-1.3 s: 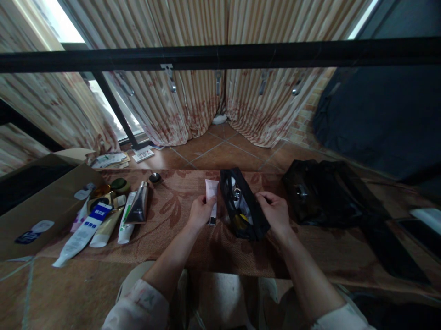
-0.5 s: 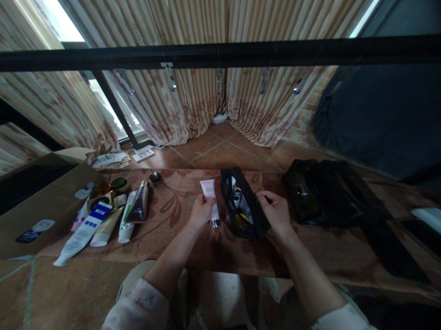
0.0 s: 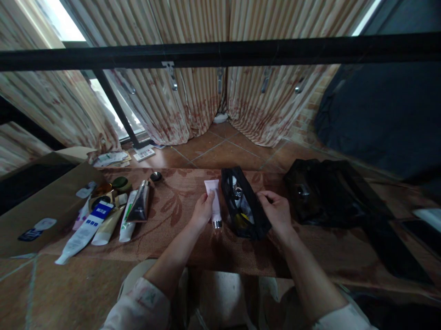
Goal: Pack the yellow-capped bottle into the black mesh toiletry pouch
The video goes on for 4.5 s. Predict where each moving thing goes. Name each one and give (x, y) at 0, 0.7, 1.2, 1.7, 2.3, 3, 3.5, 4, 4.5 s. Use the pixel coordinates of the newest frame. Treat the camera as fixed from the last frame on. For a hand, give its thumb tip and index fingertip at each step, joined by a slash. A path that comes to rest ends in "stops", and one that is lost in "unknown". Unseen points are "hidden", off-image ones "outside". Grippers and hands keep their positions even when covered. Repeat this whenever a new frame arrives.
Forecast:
pale pink tube with silver cap: (214, 203) (215, 203) (215, 204) (214, 204) (213, 202) (213, 204) (213, 204) (212, 207) (212, 214)
left hand: (215, 191)/(217, 198) (216, 194)/(217, 200) (217, 195)/(217, 199) (217, 194)/(217, 200) (214, 189)/(216, 198) (215, 191)/(216, 198) (217, 194)/(216, 199) (216, 206)/(214, 200) (217, 210)/(214, 204)

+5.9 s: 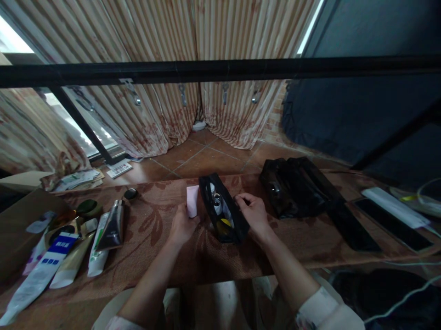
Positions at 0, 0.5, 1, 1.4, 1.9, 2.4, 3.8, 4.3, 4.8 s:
left hand: (196, 218)/(191, 208) (198, 217)/(192, 213) (200, 204)/(195, 211) (195, 201)/(196, 208) stops

